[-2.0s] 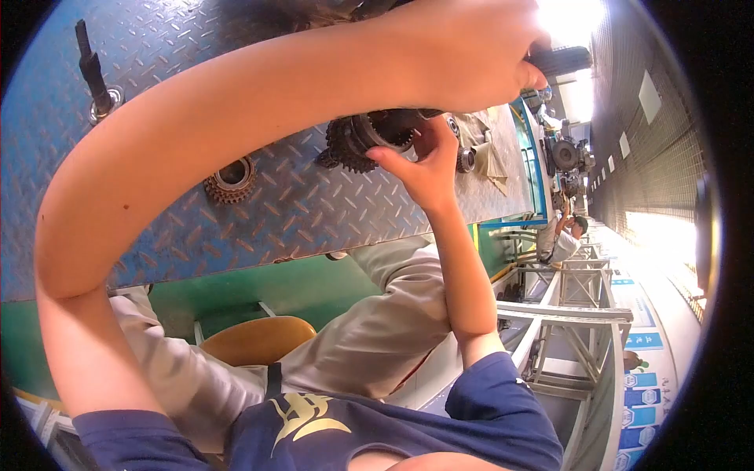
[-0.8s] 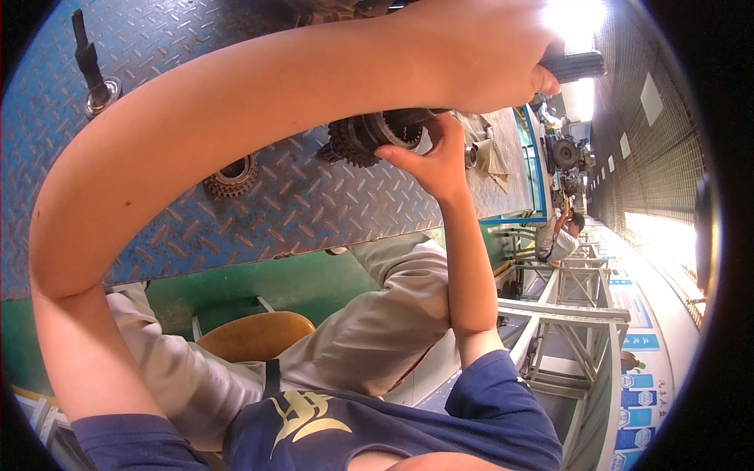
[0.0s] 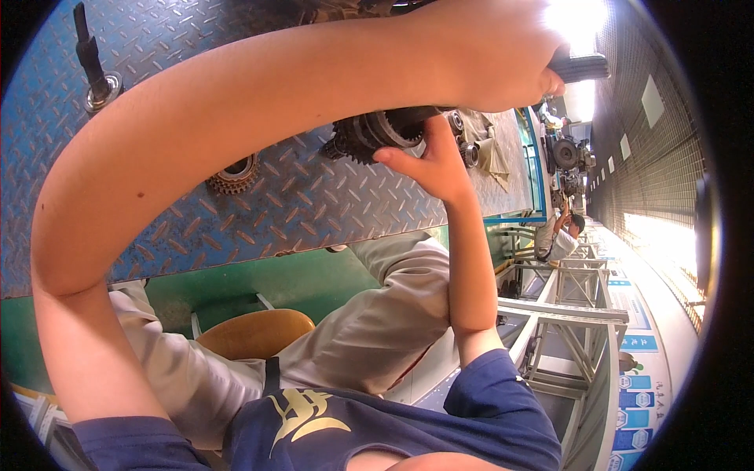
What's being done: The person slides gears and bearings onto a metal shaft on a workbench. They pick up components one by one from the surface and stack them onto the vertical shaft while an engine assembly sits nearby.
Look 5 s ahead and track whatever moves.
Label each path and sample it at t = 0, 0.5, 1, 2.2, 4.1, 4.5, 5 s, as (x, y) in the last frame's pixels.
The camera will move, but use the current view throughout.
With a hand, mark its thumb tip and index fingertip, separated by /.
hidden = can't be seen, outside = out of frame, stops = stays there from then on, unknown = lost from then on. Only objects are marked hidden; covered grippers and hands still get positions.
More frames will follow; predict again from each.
long splined metal shaft: (459, 99) (458, 102) (451, 106) (449, 101) (460, 95) (451, 93) (430, 46)
grooved synchronizer sleeve: (395, 127) (396, 129) (396, 129) (394, 124) (381, 115) (378, 113) (366, 107)
left hand: (557, 82)/(539, 67) (559, 82)/(541, 64) (560, 87)/(534, 73) (547, 75)/(517, 62) (546, 77)/(550, 48) (534, 59)/(538, 38) (466, 6)/outside
right hand: (374, 159)/(392, 98) (389, 160)/(395, 98) (392, 160)/(406, 100) (389, 158)/(403, 96) (355, 156)/(391, 84) (349, 154)/(394, 79) (341, 140)/(377, 77)

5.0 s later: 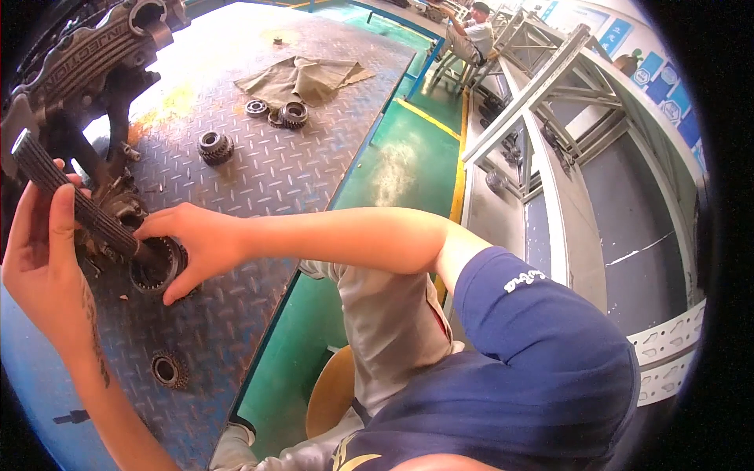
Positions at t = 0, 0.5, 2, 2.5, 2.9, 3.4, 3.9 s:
long splined metal shaft: (100, 224) (96, 216) (113, 219) (116, 232) (132, 252) (132, 257) (134, 258)
grooved synchronizer sleeve: (157, 264) (153, 262) (170, 257) stops
left hand: (64, 190)/(59, 162) (62, 189)/(55, 164) (101, 147)/(87, 121) (92, 151)/(78, 126) (93, 148)/(82, 123) stops
right hand: (174, 300)/(138, 239) (163, 301)/(137, 233) (178, 291)/(155, 234) (174, 290)/(156, 227) (174, 290)/(156, 223) (173, 288)/(149, 232) (172, 290)/(144, 234)

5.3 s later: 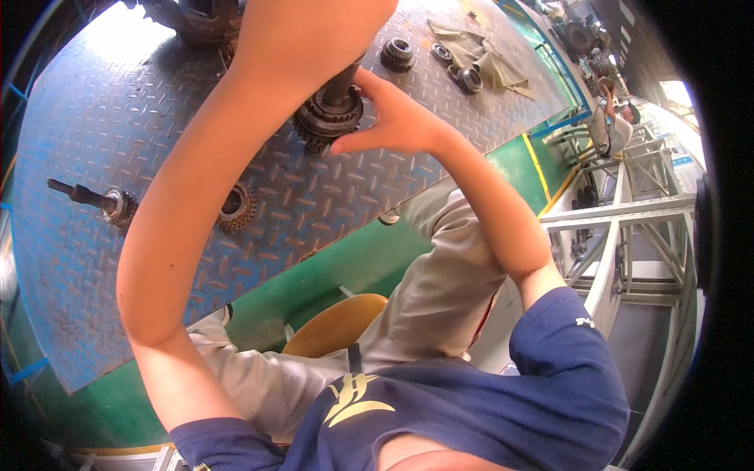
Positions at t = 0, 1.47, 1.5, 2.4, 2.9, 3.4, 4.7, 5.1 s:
long splined metal shaft: (343, 78) (281, 41) (277, 41) (297, 35) (324, 28) (337, 26) stops
small silver gear: (399, 48) (399, 48) (399, 48) (399, 48) (393, 49) (398, 50) (428, 69) (427, 71)
right hand: (335, 149)/(325, 75) (359, 77)/(356, 40) (364, 72)/(361, 37) (406, 56)/(413, 51) (369, 62)/(386, 50) (380, 71)/(402, 41) (400, 81)/(423, 67) (400, 83)/(421, 65)

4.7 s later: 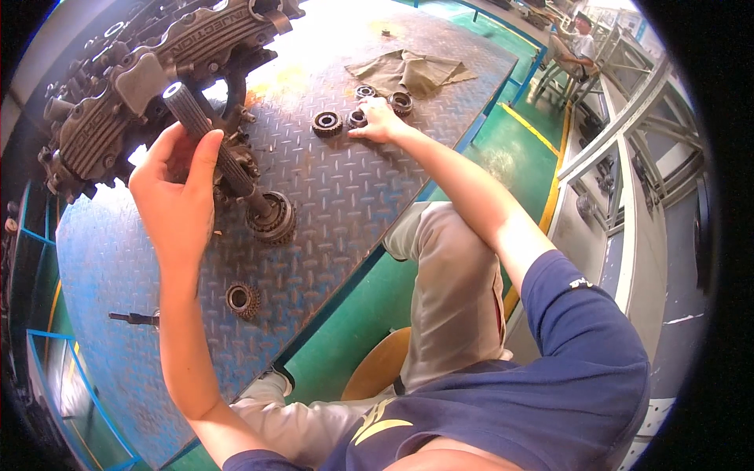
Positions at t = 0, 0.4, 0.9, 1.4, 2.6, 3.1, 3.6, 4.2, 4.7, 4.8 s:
long splined metal shaft: (230, 168) (231, 168) (233, 169) (233, 171) (242, 167) (236, 154) (236, 154) (246, 171) (227, 173) (231, 164)
dark gear with tall hub: (401, 102) (401, 102) (399, 100) (398, 103) (123, 147) (109, 140) (125, 116) (178, 97) (211, 154) (227, 161)
left hand: (214, 134)/(204, 123) (215, 132)/(203, 121) (216, 131)/(205, 119) (216, 132)/(205, 121) (240, 119)/(226, 108) (112, 108)/(133, 67) (124, 79)/(137, 51) (247, 151)/(247, 134) (199, 91)/(202, 74) (221, 92)/(213, 76)
right hand: (347, 136)/(362, 111) (349, 137)/(360, 110) (387, 104)/(402, 79) (389, 114)/(402, 95) (161, 104)/(154, 48) (177, 105)/(166, 44) (183, 118)/(165, 53) (210, 124)/(197, 69) (237, 169)/(227, 130) (247, 173)/(241, 134)

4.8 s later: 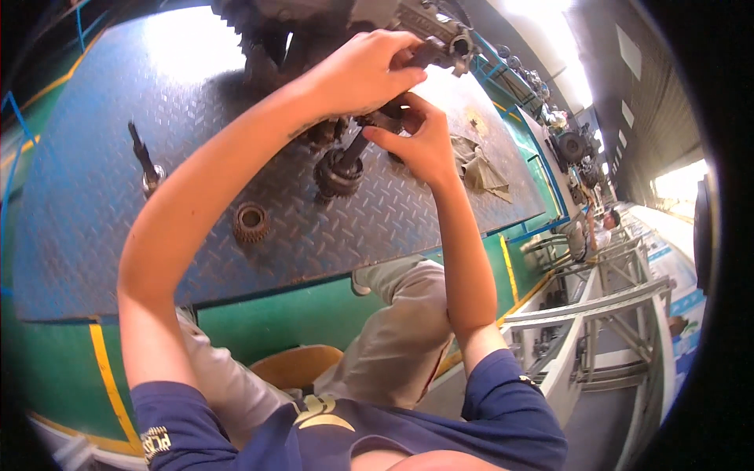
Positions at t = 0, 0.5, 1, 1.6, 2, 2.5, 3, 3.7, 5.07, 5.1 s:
long splined metal shaft: (377, 118) (380, 129) (378, 141) (372, 136) (384, 134) (378, 144) (369, 139) (366, 128) (370, 123) (369, 123)
dark gear with tall hub: (386, 114) (354, 159) (358, 163) (381, 136) (415, 101) (444, 135) (465, 162) (408, 208) stops
thin toothed ring: hidden hidden hidden hidden hidden hidden hidden hidden (382, 217) (396, 195)
left hand: (421, 73)/(415, 56) (430, 91)/(430, 69) (438, 101)/(437, 79) (430, 83)/(425, 70) (404, 63)/(409, 48) (398, 141)/(395, 142) (400, 107)/(402, 93) (381, 110)/(378, 97) (386, 105)/(379, 90) (386, 107)/(380, 91)
right hand: (367, 133)/(378, 104) (351, 181)/(361, 145) (353, 189)/(363, 140) (374, 152)/(380, 120) (416, 114)/(417, 88) (472, 74)/(479, 59) (450, 176)/(475, 146) (400, 223)/(412, 195) (368, 249)/(368, 183) (384, 229)/(389, 165)

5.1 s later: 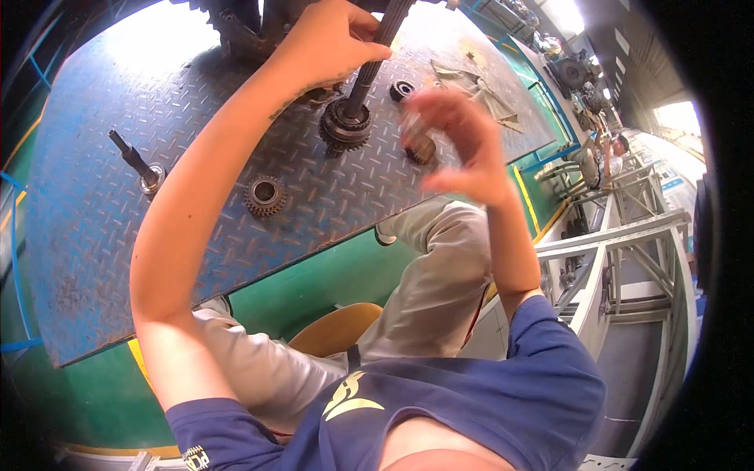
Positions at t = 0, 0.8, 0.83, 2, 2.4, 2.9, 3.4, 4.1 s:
long splined metal shaft: (370, 68) (388, 51) (387, 50) (373, 67) (379, 77) (376, 78) (369, 87) (372, 65)
thin toothed ring: (417, 139) outside outside (393, 46) (355, 110) stops
left hand: (384, 49)/(374, 34) (395, 63)/(387, 44) (396, 63)/(387, 45) (389, 48)/(400, 15) (419, 33)/(408, 25) (421, 25)/(407, 9) (417, 29)/(402, 16) (397, 26)/(388, 21)
right hand: (411, 178)/(405, 108) outside outside (382, 81)/(387, 36) (353, 134)/(352, 89) (363, 129)/(356, 96) (373, 125)/(378, 82) (448, 120)/(447, 116)

